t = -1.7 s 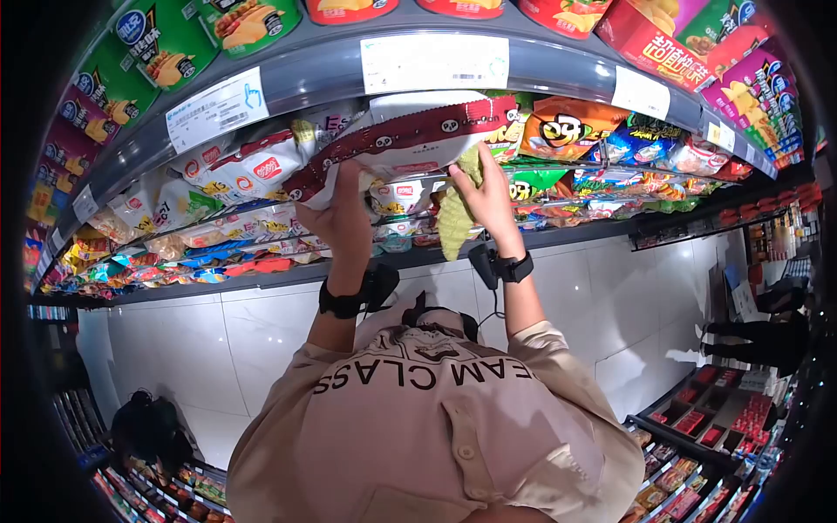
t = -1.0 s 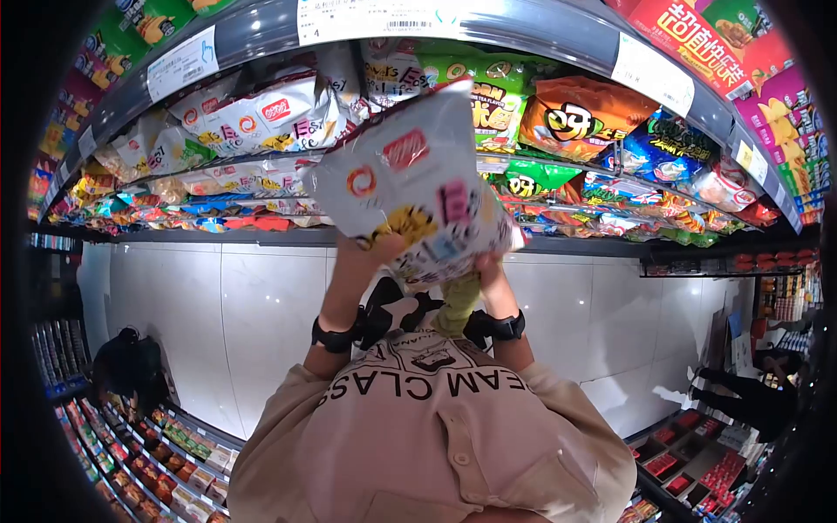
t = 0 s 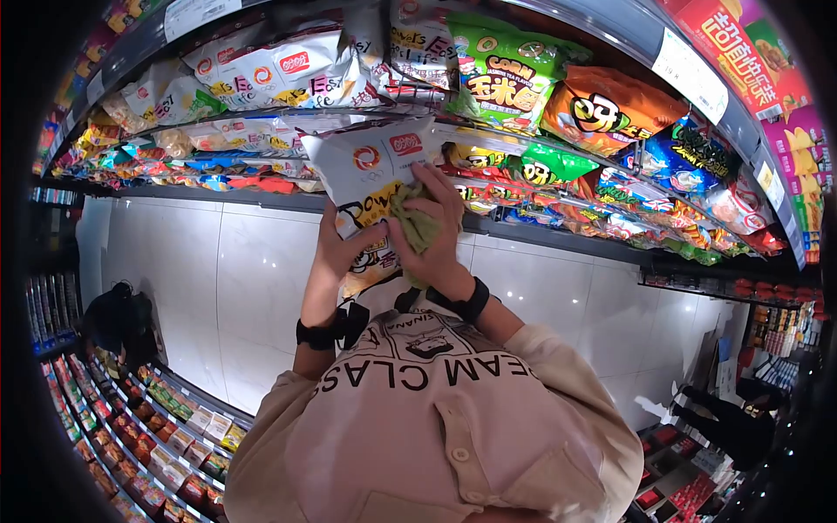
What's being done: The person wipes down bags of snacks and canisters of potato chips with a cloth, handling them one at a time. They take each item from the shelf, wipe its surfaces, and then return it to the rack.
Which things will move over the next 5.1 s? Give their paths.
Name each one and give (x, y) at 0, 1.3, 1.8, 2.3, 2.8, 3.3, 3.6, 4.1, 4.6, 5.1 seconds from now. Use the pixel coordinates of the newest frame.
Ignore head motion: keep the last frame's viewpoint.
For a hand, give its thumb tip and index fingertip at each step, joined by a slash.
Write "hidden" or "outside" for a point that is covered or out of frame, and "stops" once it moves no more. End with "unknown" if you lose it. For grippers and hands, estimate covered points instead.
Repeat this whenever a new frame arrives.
large white snack bag with maroon trim: (373, 196) (416, 192) (449, 193) (444, 210) (433, 208) (424, 211) (400, 182) (362, 184) (391, 201) (394, 200)
green cleaning cloth: (415, 225) (497, 215) (560, 268) (480, 227) (483, 191) (493, 180) (419, 229) (466, 237) (471, 251) (452, 236)
left hand: (383, 228)/(362, 190) (396, 256)/(378, 187) (437, 268)/(411, 206) (435, 271)/(413, 220) (427, 268)/(403, 220) (422, 274)/(394, 219) (419, 265)/(389, 215) (362, 250)/(346, 202) (350, 237)/(350, 196) (372, 218)/(391, 187)
right hand: (396, 217)/(412, 202) (446, 206)/(454, 180) (611, 244)/(605, 228) (473, 197)/(515, 154) (469, 174)/(502, 128) (455, 177)/(486, 123) (393, 227)/(383, 173) (437, 236)/(439, 189) (441, 263)/(439, 202) (435, 223)/(437, 157)

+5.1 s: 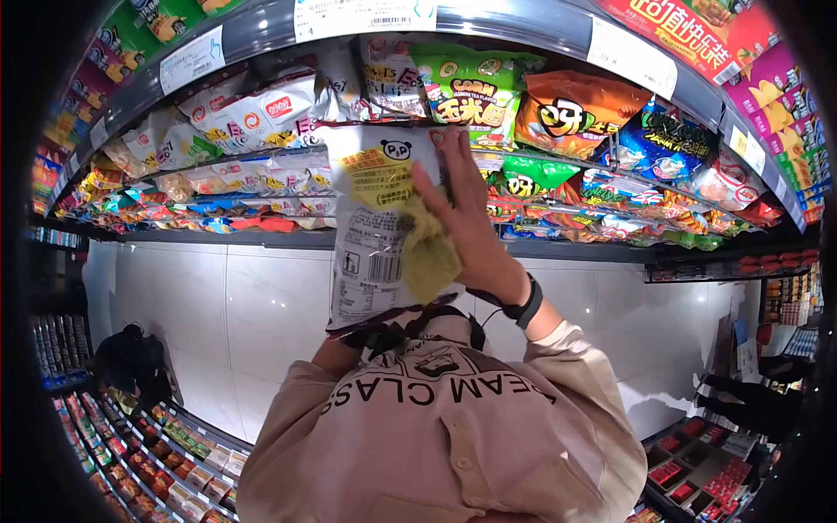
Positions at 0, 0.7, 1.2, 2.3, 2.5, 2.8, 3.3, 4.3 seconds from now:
large white snack bag with maroon trim: (379, 225) (435, 225) (450, 200) (422, 209) (440, 204) (440, 222) (452, 253) (448, 254)
green cleaning cloth: (426, 248) (473, 260) (511, 250) (534, 225) (433, 251) (457, 247) (559, 234) (486, 235)
left hand: (360, 243)/(376, 213) (418, 243)/(435, 215) (438, 232)/(389, 194) (417, 247)/(386, 213) (440, 266)/(407, 227) (440, 276)/(413, 235) (436, 286)/(425, 245) (445, 286)/(431, 241)
right hand: (412, 239)/(401, 178) (476, 244)/(448, 205) (473, 259)/(489, 198) (571, 240)/(583, 170) (397, 263)/(418, 193) (416, 247)/(450, 191) (597, 244)/(618, 194) (483, 242)/(486, 224)

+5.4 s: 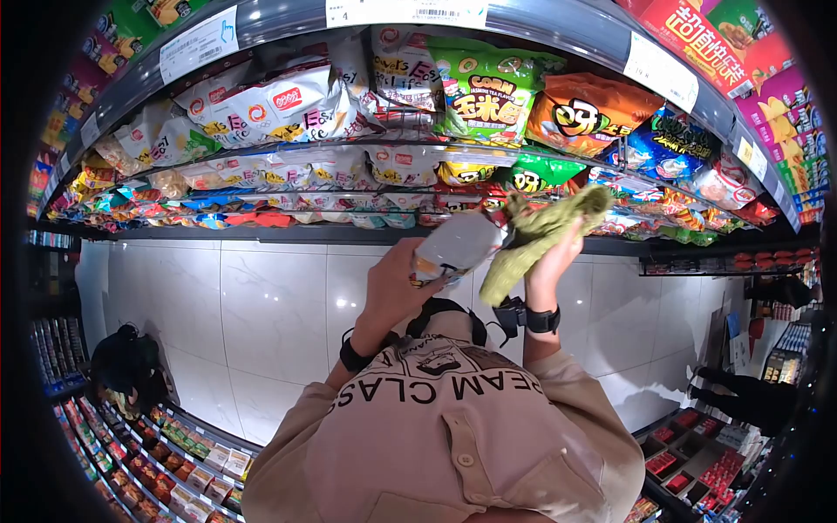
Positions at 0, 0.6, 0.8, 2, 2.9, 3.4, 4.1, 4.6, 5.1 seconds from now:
large white snack bag with maroon trim: (458, 248) (443, 252) (450, 253) (453, 226) (385, 202) (392, 187) (376, 111) (387, 83) (408, 83)
green cleaning cloth: (539, 235) (505, 206) (516, 210) (502, 254) (474, 279) (503, 242) (441, 174) (442, 128) (457, 126)
left hand: (442, 282)/(425, 242) (428, 288)/(413, 246) (431, 290)/(414, 246) (433, 276)/(406, 217) (375, 247)/(351, 216) (386, 248)/(347, 207) (357, 153)/(341, 123) (392, 99)/(359, 82) (387, 95)/(388, 81)
right hand: (575, 217)/(561, 201) (518, 209)/(531, 172) (510, 211)/(519, 184) (471, 249)/(486, 224) (456, 306)/(450, 232) (488, 240)/(486, 212) (408, 164)/(425, 117) (413, 108)/(419, 101) (435, 106)/(464, 84)

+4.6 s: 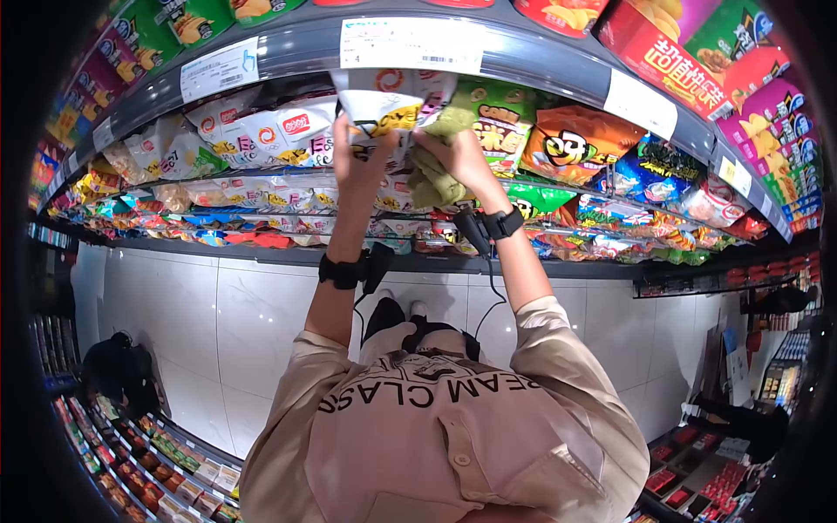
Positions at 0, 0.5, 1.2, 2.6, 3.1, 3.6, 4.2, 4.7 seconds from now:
large white snack bag with maroon trim: (390, 115) (410, 115) (405, 117) (410, 119) (414, 120) (418, 123) (400, 116) (400, 116)
green cleaning cloth: (439, 160) (454, 157) (451, 154) (446, 159) (448, 157) (447, 180) (431, 189) (359, 238)
left hand: (394, 132)/(364, 113) (389, 127)/(390, 113) (391, 140)/(401, 135) (412, 129)/(393, 111) (432, 143)/(425, 93) (431, 150)/(420, 101) (307, 252)/(296, 230) (259, 184)/(236, 170)
right hand: (413, 140)/(419, 133) (433, 138)/(460, 118) (429, 146)/(453, 125) (427, 152)/(447, 133) (434, 150)/(456, 132) (457, 181)/(461, 159) (442, 184)/(449, 166) (367, 237)/(371, 220)

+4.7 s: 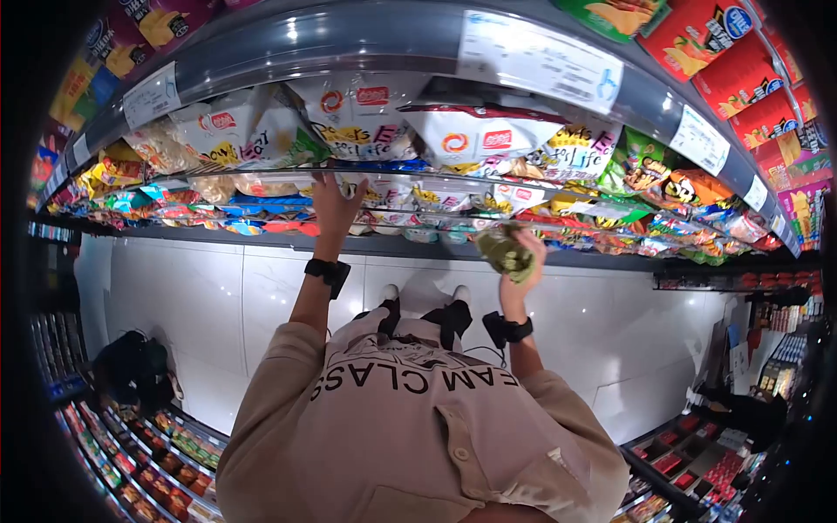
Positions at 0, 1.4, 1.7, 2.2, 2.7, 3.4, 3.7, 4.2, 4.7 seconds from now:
green cleaning cloth: (505, 251) (393, 249) (411, 270) (401, 293) (395, 313) (400, 246) (340, 258) (344, 274) (363, 272)
small white snack bag with blue trim: (382, 191) (358, 227) (372, 250) (354, 247) (358, 263) (361, 254) (355, 228) (348, 220) (394, 235)
left hand: (364, 179)/(331, 159) (336, 241)/(327, 200) (356, 273)/(351, 240) (338, 245)/(345, 239) (344, 287)/(351, 256) (351, 298)/(348, 246) (351, 297)/(342, 246) (335, 281)/(324, 234) (375, 306)/(367, 257)
right hand: (513, 250)/(521, 234) (403, 213)/(402, 216) (422, 239)/(415, 240) (399, 262)/(393, 267) (384, 282)/(377, 278) (374, 234)/(398, 200) (303, 268)/(300, 227) (307, 281)/(313, 240) (323, 274)/(331, 228)

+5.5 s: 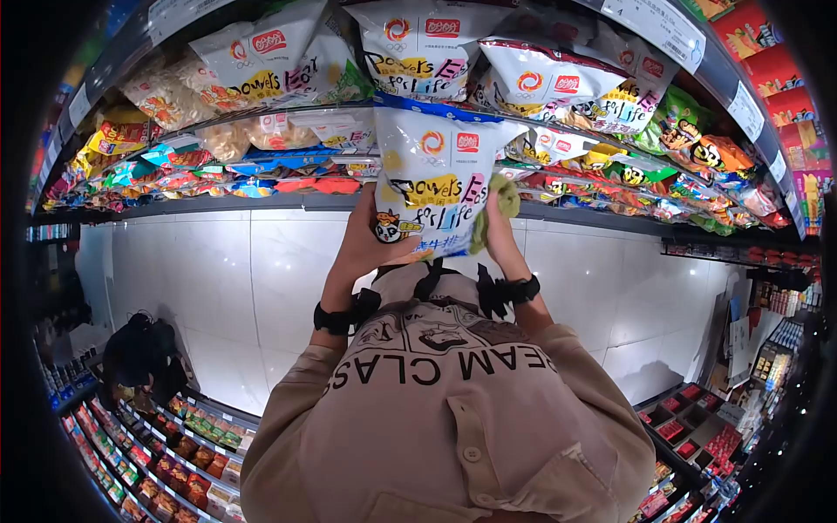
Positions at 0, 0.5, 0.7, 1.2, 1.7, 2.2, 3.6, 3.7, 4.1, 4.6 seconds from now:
green cleaning cloth: (498, 204) (476, 220) (472, 190) (446, 177) (458, 159) (448, 161) (406, 161) (402, 164) (352, 172) (359, 163)
small white snack bag with blue trim: (435, 183) (426, 243) (419, 204) (397, 145) (411, 136) (408, 136) (358, 119) stops
small white snack bag with blue trim: (343, 128) (343, 128) (343, 128) (343, 128) (343, 128) (343, 128) (343, 128) (343, 128) (343, 128) (330, 143)
left hand: (420, 241)/(396, 186) (412, 254)/(413, 211) (407, 217)/(420, 188) (386, 158)/(389, 130) (400, 139)/(392, 128) (405, 145)/(405, 129) (290, 162)/(289, 152) (282, 163)/(281, 154) (316, 126)/(305, 117) (312, 145)/(309, 138)
right hand: (469, 206)/(477, 182) (447, 256)/(450, 224) (445, 208)/(448, 190) (415, 163)/(425, 147) (441, 130)/(454, 128) (444, 140)/(451, 135) (409, 139)/(412, 127) (406, 142)/(407, 131) (356, 144)/(367, 132) (358, 130)/(368, 127)

